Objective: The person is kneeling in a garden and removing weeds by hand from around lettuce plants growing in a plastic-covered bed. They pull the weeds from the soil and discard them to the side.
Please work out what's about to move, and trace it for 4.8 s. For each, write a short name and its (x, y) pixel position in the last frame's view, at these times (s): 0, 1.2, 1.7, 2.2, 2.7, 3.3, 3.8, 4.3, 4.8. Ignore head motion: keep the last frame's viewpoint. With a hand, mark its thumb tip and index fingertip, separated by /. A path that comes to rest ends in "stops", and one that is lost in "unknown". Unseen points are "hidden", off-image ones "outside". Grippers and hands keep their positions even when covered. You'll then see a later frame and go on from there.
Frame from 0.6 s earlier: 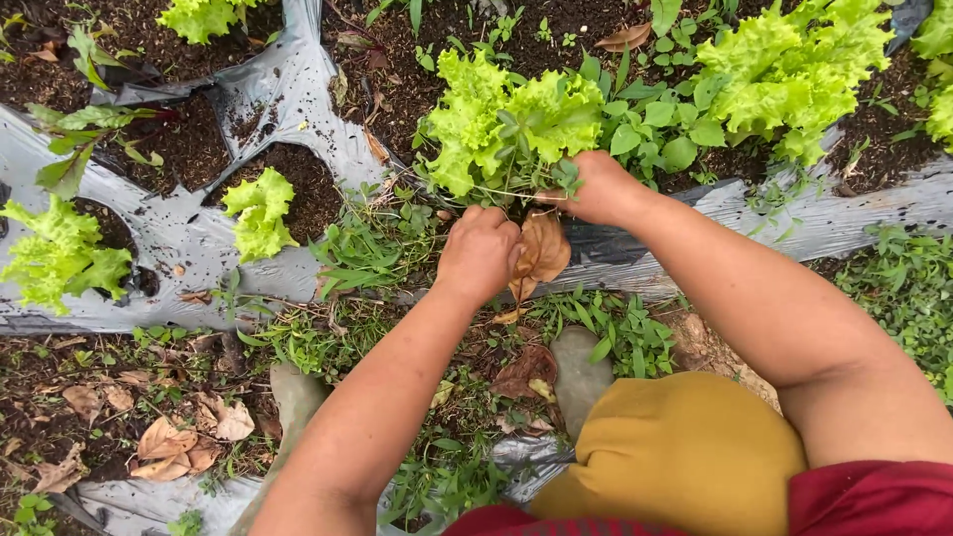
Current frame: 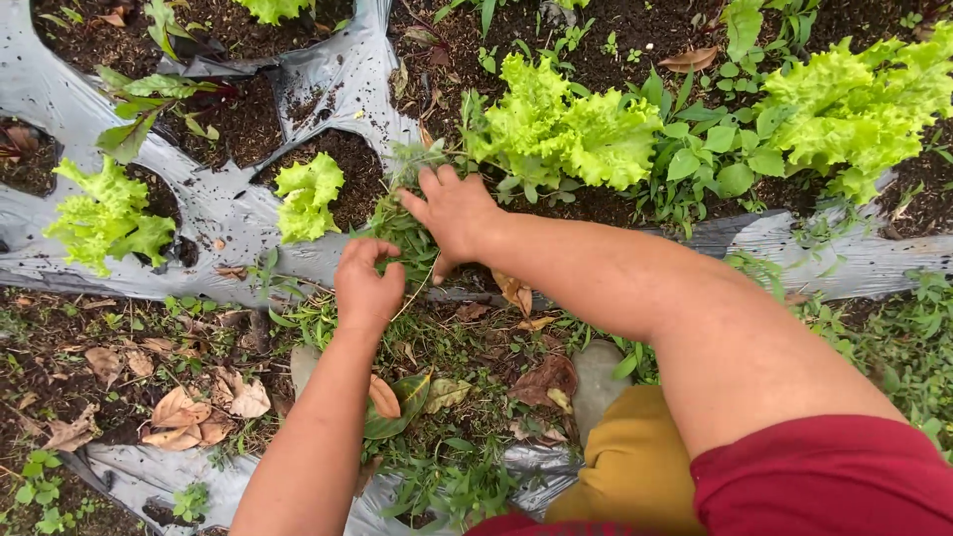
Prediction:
ruffled green lettuce plant: (561, 131) (561, 131) (549, 109) (528, 116) (530, 107) (533, 108) (522, 131) stops
bunch of green weeds: (408, 216) (554, 245) hidden hidden hidden hidden hidden hidden hidden
small gray-green weed sprig: hidden hidden hidden (589, 201) (589, 201) (589, 201) (589, 201) (577, 197) (607, 138)
left hand: (394, 267)/(397, 257) (447, 235)/(444, 195) (585, 192)/(595, 176) (562, 191)/(573, 149) (551, 159)/(571, 123) (553, 184)/(555, 136) (552, 242)/(554, 199) stops
right hand: (441, 284)/(404, 195) (593, 271)/(591, 278) (690, 246)/(705, 214) (685, 210)/(679, 202) (641, 206)/(634, 213) (670, 132)/(634, 131) (602, 176)/(597, 179) (581, 211)/(571, 178) (611, 153)/(606, 147)

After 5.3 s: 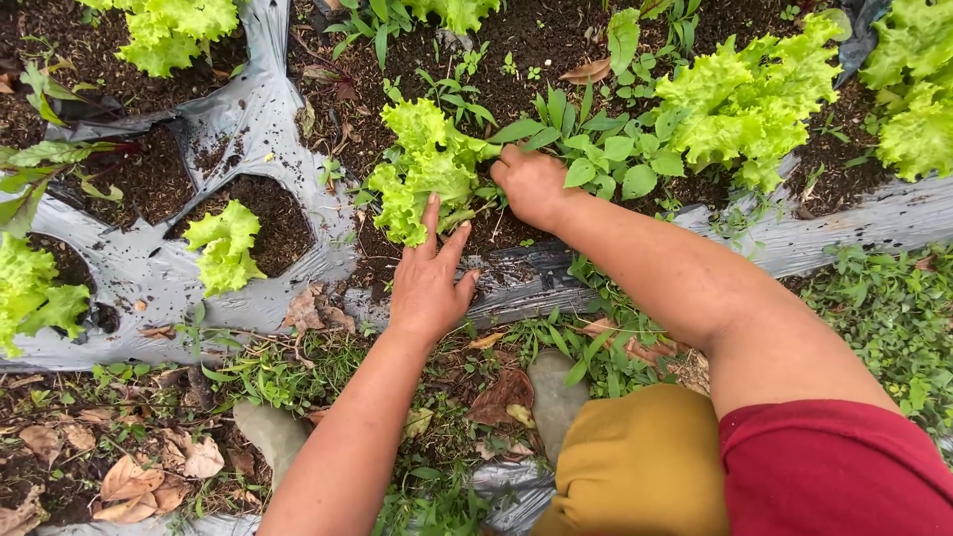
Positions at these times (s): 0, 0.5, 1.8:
ruffled green lettuce plant: (426, 167) (427, 145) (441, 147)
small gray-green weed sprig: (490, 194) (498, 205) (506, 217)
left hand: (473, 277)/(467, 230) (445, 222)/(456, 175) (406, 223)/(454, 174)
right hand: (508, 176)/(506, 180) (530, 199)/(519, 197) (523, 218)/(505, 201)

